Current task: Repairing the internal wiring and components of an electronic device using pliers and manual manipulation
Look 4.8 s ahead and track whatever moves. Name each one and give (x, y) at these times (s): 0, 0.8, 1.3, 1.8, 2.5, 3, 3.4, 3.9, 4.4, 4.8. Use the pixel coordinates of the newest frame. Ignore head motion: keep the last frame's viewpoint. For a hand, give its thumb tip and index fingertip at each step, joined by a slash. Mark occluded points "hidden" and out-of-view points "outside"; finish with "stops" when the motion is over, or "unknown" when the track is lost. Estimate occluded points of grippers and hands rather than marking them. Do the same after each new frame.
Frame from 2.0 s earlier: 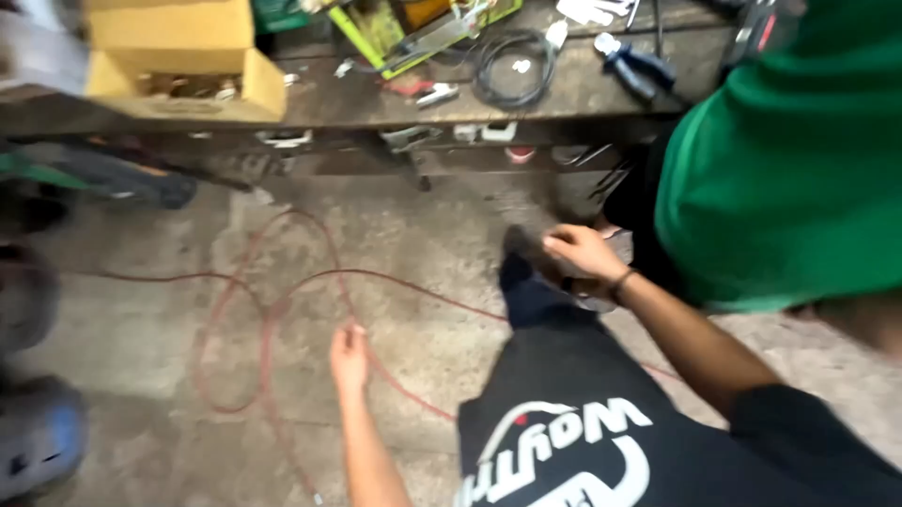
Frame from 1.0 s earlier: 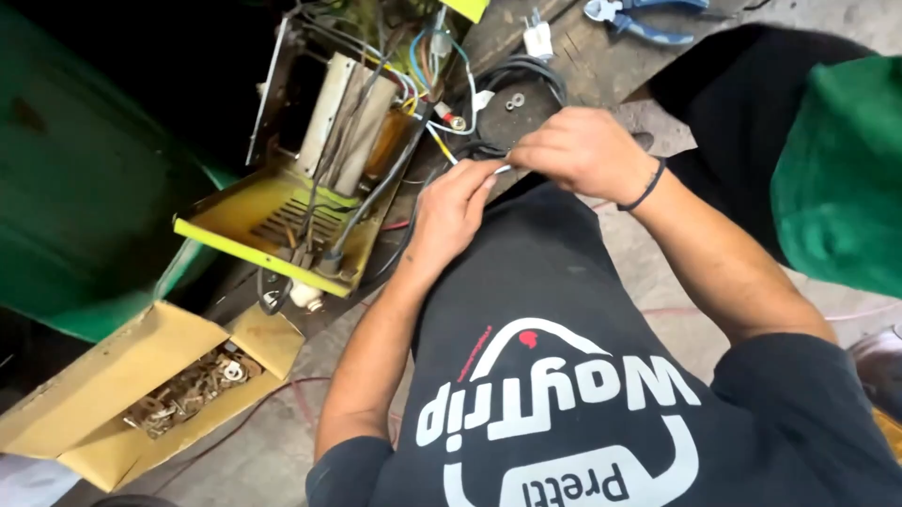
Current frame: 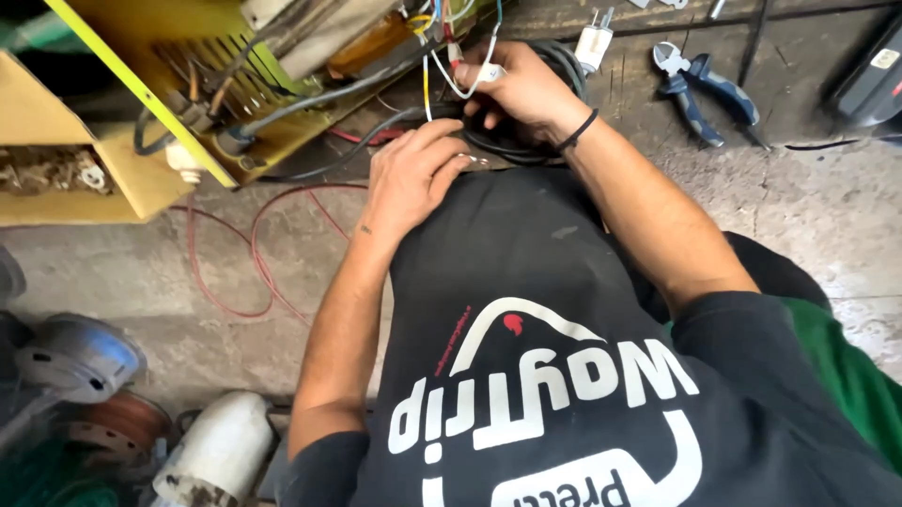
small metal part with ring terminal: (474, 161) (487, 117) (496, 99) (497, 104) (497, 108) (496, 108) (496, 107) (500, 92) (503, 84) (506, 83)
red wire with ring lug and white tag: (457, 59) (482, 68) (498, 73) (496, 86) (503, 89) (503, 86) (502, 84) (501, 68) stops
left hand: (465, 154)/(463, 151) (472, 123)/(456, 138) (484, 107)/(472, 128) (484, 111)/(482, 124) (486, 113)/(479, 133) (484, 114)/(479, 123) (486, 114)/(479, 108) (500, 99)/(486, 108) (500, 92)/(492, 107) (500, 86)/(492, 115)
right hand: (455, 69)/(457, 71) (488, 78)/(488, 84) (513, 83)/(503, 80) (505, 97)/(492, 83) (513, 96)/(505, 78) (514, 96)/(505, 77) (512, 95)/(504, 74) (515, 84)/(507, 51) (517, 77)/(517, 31) (517, 76)/(519, 32)

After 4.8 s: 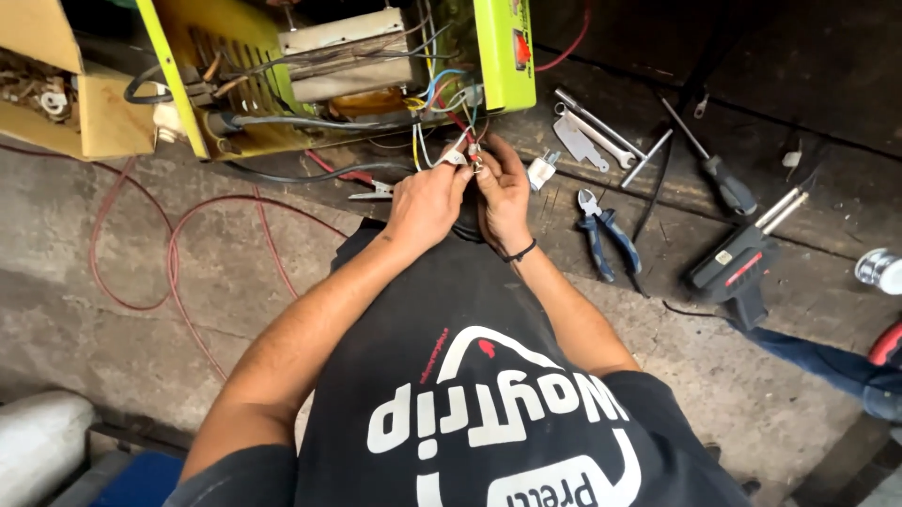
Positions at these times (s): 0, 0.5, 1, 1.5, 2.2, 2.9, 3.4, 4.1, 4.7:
small metal part with ring terminal: (472, 168) (478, 164) (477, 169) (471, 178) (458, 178) (455, 179) (457, 175) (460, 180) (443, 200)
left hand: (467, 167)/(454, 187) (479, 161)/(466, 186) (474, 162)/(464, 191) (467, 177)/(466, 192) (464, 183)/(460, 177) (458, 185)/(455, 177) (464, 178)/(459, 174) (459, 185)/(461, 177) (433, 206)/(448, 200)
right hand: (482, 168)/(494, 138) (488, 159)/(489, 132) (490, 163)/(497, 134) (485, 172)/(499, 138) (481, 168)/(489, 139) (474, 171)/(473, 162) (477, 168)/(483, 150) (477, 167)/(486, 144) (459, 166)/(467, 141)

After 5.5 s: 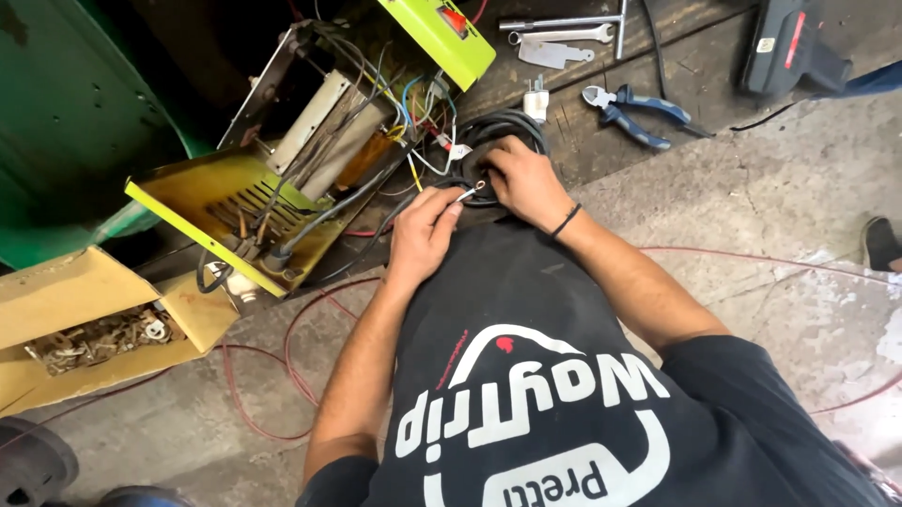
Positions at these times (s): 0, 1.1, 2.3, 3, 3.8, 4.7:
blue-handled cutting pliers: (626, 111) (622, 112) (510, 177) (508, 173) (514, 201) (642, 101)
small metal part with ring terminal: (471, 192) (469, 174) (471, 188) (461, 182) (455, 175) (475, 186)
left hand: (456, 203)/(467, 194) (463, 188)/(473, 166) (467, 195)/(471, 188) (463, 189)/(464, 185) (457, 165)/(460, 164) (468, 199)/(475, 184)
right hand: (490, 171)/(485, 162) (617, 140)/(643, 106) (537, 163)/(536, 158) (537, 173)/(535, 156) (548, 225)/(544, 193) (630, 129)/(665, 90)

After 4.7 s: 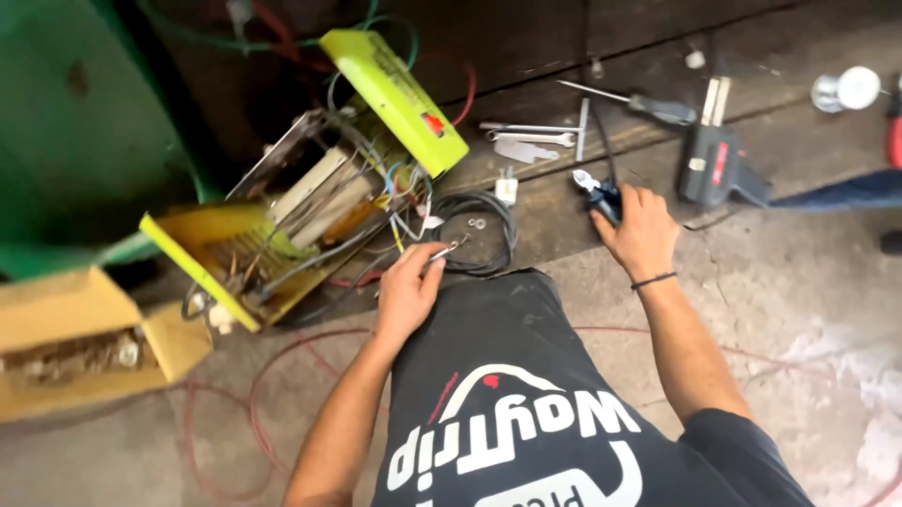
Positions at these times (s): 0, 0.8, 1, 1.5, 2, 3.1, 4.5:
small metal washer: (481, 224) (466, 239) (463, 242) stops
right hand: (591, 217)/(621, 189) (481, 243)/(479, 239) (465, 250)/(465, 236) (463, 248)/(466, 232) (468, 255)/(466, 234) (482, 248)/(482, 239) (487, 245)/(482, 227)

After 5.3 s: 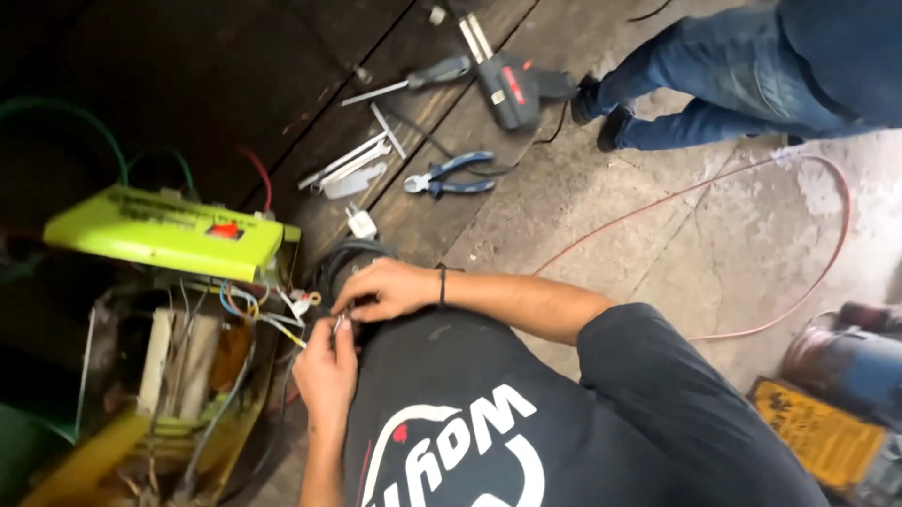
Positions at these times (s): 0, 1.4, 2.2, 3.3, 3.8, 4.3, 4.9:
small metal part with ring terminal: (341, 321) (413, 297) (485, 477) outside outside outside outside
left hand: (345, 325)/(344, 328) (339, 314)/(336, 299) (463, 453)/(467, 440) outside outside outside outside
right hand: (350, 317)/(335, 310) (421, 301)/(409, 293) outside/(507, 502) outside outside outside outside

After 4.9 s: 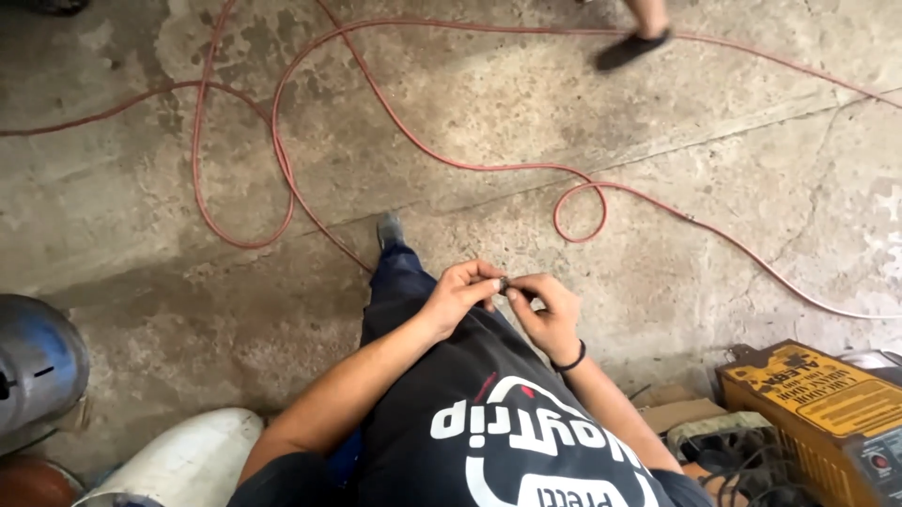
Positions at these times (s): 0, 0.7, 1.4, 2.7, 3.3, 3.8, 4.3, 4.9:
small metal part with ring terminal: (505, 284) (514, 287) (510, 286) (392, 249) (2, 129) outside outside hidden
left hand: (499, 284)/(503, 274) (504, 289)/(510, 276) (501, 287)/(503, 271) (391, 252)/(399, 237) outside outside outside outside
right hand: (508, 290)/(510, 281) (509, 292)/(516, 284) (507, 296)/(510, 287) (388, 256)/(392, 259) (2, 133)/(18, 134) outside outside outside

